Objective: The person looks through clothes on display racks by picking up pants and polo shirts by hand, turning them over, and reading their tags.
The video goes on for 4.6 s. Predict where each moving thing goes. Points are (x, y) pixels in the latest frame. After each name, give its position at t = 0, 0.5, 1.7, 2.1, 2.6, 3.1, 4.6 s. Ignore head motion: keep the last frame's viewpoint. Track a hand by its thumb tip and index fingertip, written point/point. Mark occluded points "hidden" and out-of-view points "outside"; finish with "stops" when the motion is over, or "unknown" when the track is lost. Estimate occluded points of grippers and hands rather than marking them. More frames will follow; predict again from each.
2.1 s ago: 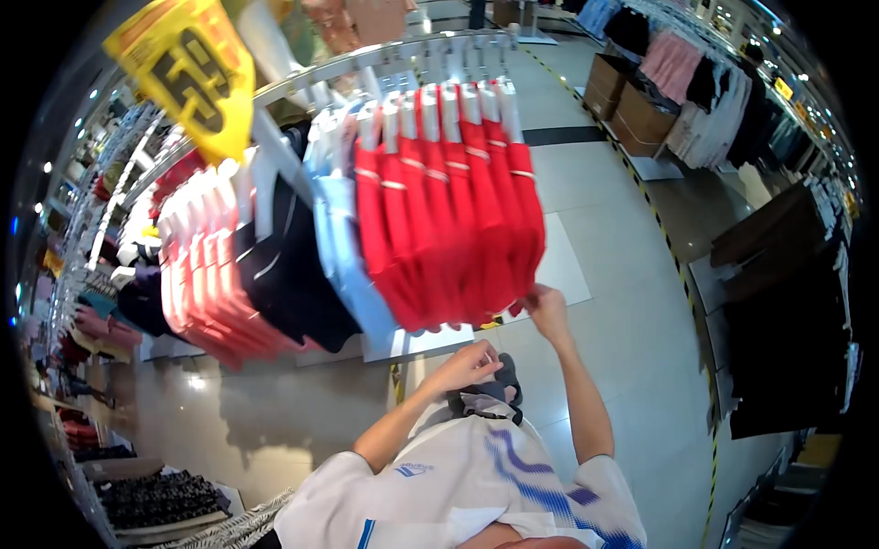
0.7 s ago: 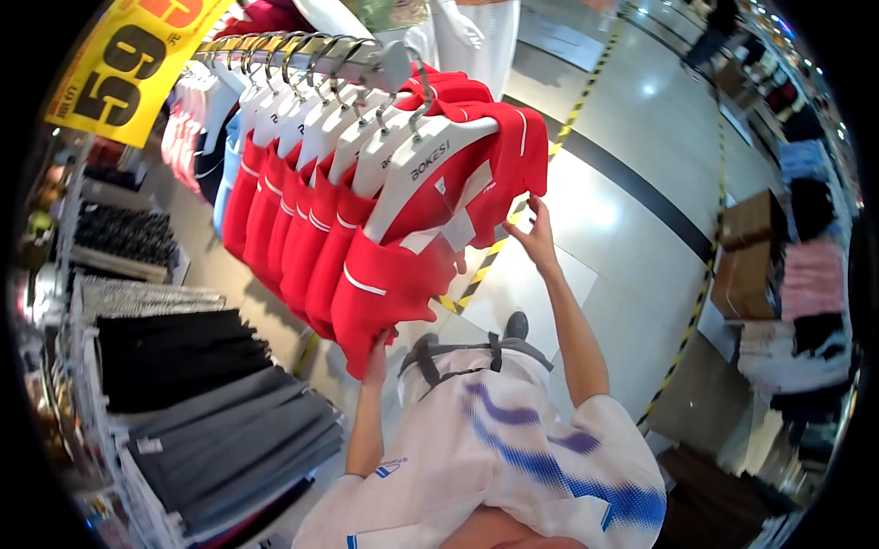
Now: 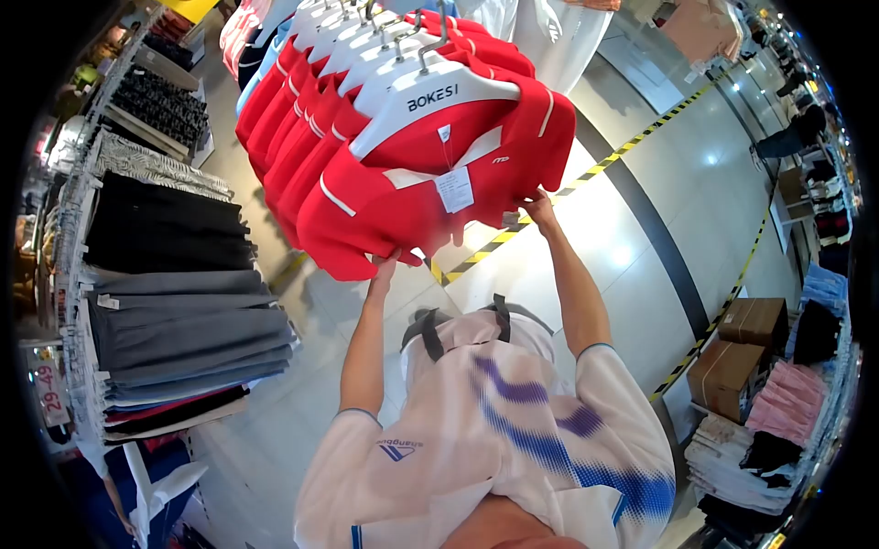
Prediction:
red polo shirt with white collar trim: (446, 203) (448, 208) (478, 220) (490, 224) (481, 222) (498, 208) (477, 202)
left hand: (399, 243)/(388, 235) (410, 279)/(406, 275) (402, 306)/(404, 297) (408, 317)/(400, 311) (423, 303)/(394, 308) (500, 277)/(494, 261) (529, 233)/(517, 229)
right hand: (512, 199)/(517, 185) (515, 230)/(516, 220) (576, 192)/(567, 194) (596, 188)/(580, 188) (573, 195)/(557, 203) (581, 174)/(561, 184) (541, 225)/(532, 210)

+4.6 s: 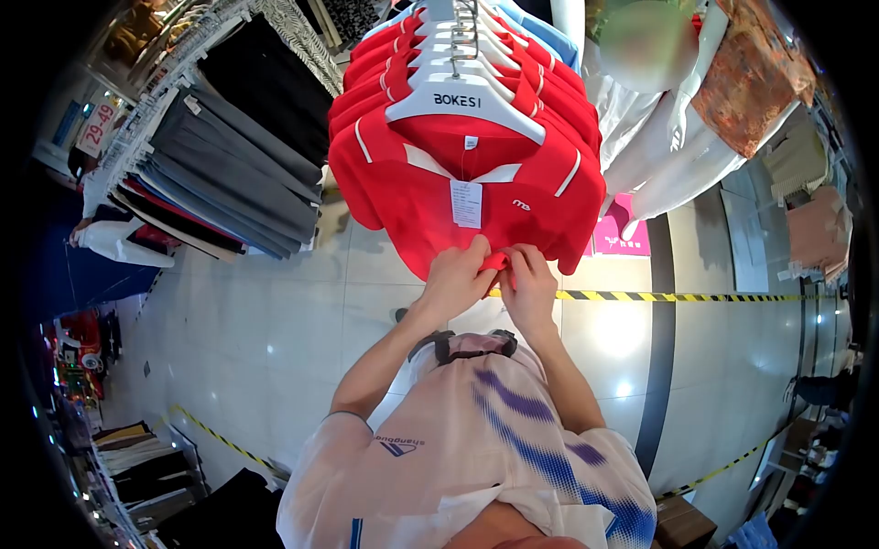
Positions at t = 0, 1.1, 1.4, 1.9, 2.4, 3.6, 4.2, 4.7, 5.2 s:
red polo shirt with white collar trim: (467, 213) (479, 227) (480, 228) (477, 232) (468, 228) (473, 239) (471, 248) stops
left hand: (491, 266)/(481, 255) (447, 259)/(440, 250) (395, 242)/(396, 241) (366, 213)/(375, 210) (346, 196)/(357, 199) (355, 277)/(356, 271) (365, 293)/(361, 283) (347, 268)/(355, 273) (324, 264)/(336, 263)
right hand: (510, 270)/(508, 251) (582, 234)/(565, 227) (625, 223)/(608, 209) (628, 227)/(616, 220) (591, 277)/(591, 266) (609, 277)/(596, 265) (640, 267)/(622, 256) (638, 256)/(623, 253) (642, 273)/(633, 261)

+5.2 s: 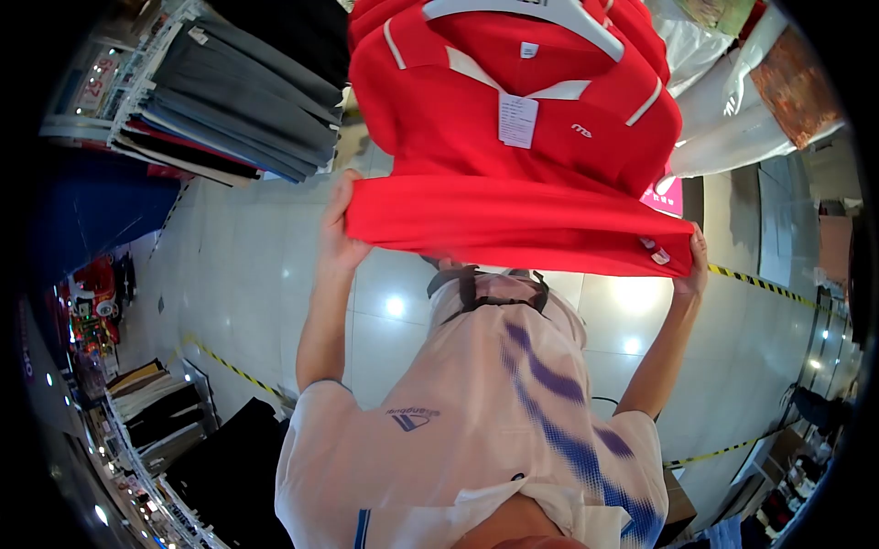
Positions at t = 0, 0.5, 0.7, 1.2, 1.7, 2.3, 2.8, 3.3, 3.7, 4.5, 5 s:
red polo shirt with white collar trim: (515, 165) (537, 163) (543, 159) (532, 154) (505, 143) (530, 130) (500, 136) (510, 152) (503, 157) (527, 160) (532, 157)
left hand: (339, 181)/(354, 179) (277, 164)/(292, 153) (279, 157)/(291, 152) (278, 161)/(297, 154) (368, 107)/(395, 107) (423, 113)/(451, 108) (310, 134)/(342, 120) (283, 155)/(303, 139) (338, 178)/(340, 175) (538, 227)/(541, 213) (549, 235)/(551, 212)
right hand: (696, 234)/(688, 219) (718, 270)/(713, 265) (717, 275)/(713, 271) (723, 225)/(713, 201) (636, 215)/(643, 209) (500, 195)/(468, 207) (552, 207)/(546, 206) (633, 256)/(619, 228) (597, 257)/(576, 251) (515, 300)/(516, 283) (572, 259)/(560, 257)

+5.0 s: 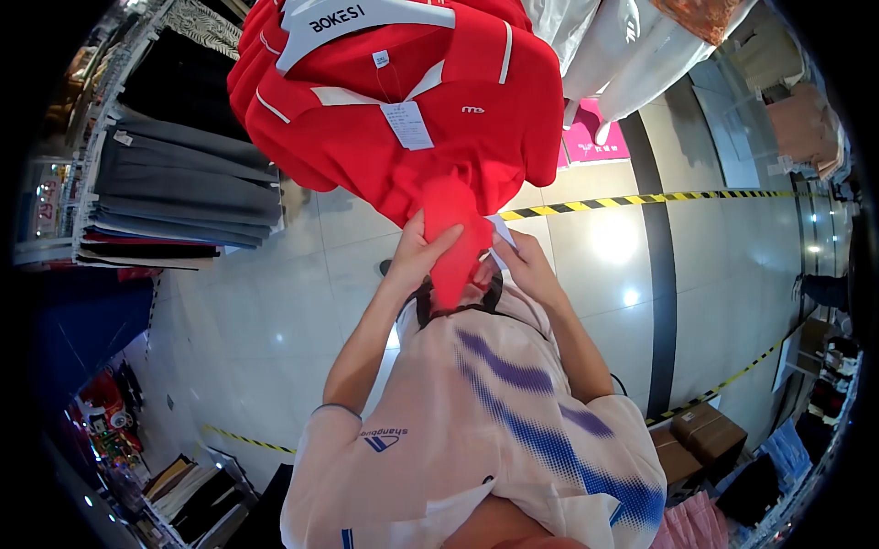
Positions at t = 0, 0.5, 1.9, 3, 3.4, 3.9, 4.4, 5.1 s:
red polo shirt with white collar trim: (419, 158) (419, 161) (420, 176) (423, 175) (421, 174) (420, 179) (417, 183) (417, 160)
left hand: (459, 225)/(456, 202) (461, 234)/(449, 209) (466, 233)/(468, 223) (456, 232)/(458, 234) (457, 238)/(462, 231) (475, 279)/(482, 259) (471, 288)/(471, 267) (422, 197)/(409, 177)
right hand: (492, 239)/(482, 242) (508, 239)/(490, 234) (492, 250)/(487, 224) (486, 254)/(470, 259) (496, 242)/(477, 240) (493, 261)/(479, 255) (501, 258)/(482, 257) (498, 238)/(491, 237)

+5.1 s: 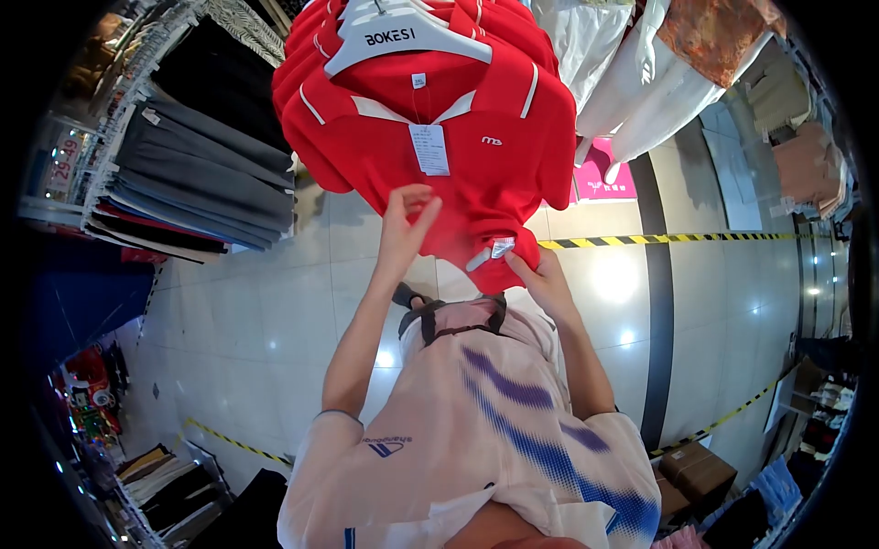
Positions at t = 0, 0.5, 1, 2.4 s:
red polo shirt with white collar trim: (442, 176) (443, 162) (440, 165) (429, 152)
left hand: (444, 209)/(434, 190) (437, 168)/(437, 175) (439, 179)/(436, 192) (446, 213)/(447, 218)
right hand: (510, 255)/(503, 255) (513, 244)/(512, 242) (515, 247)/(515, 235) (541, 178)/(554, 163)

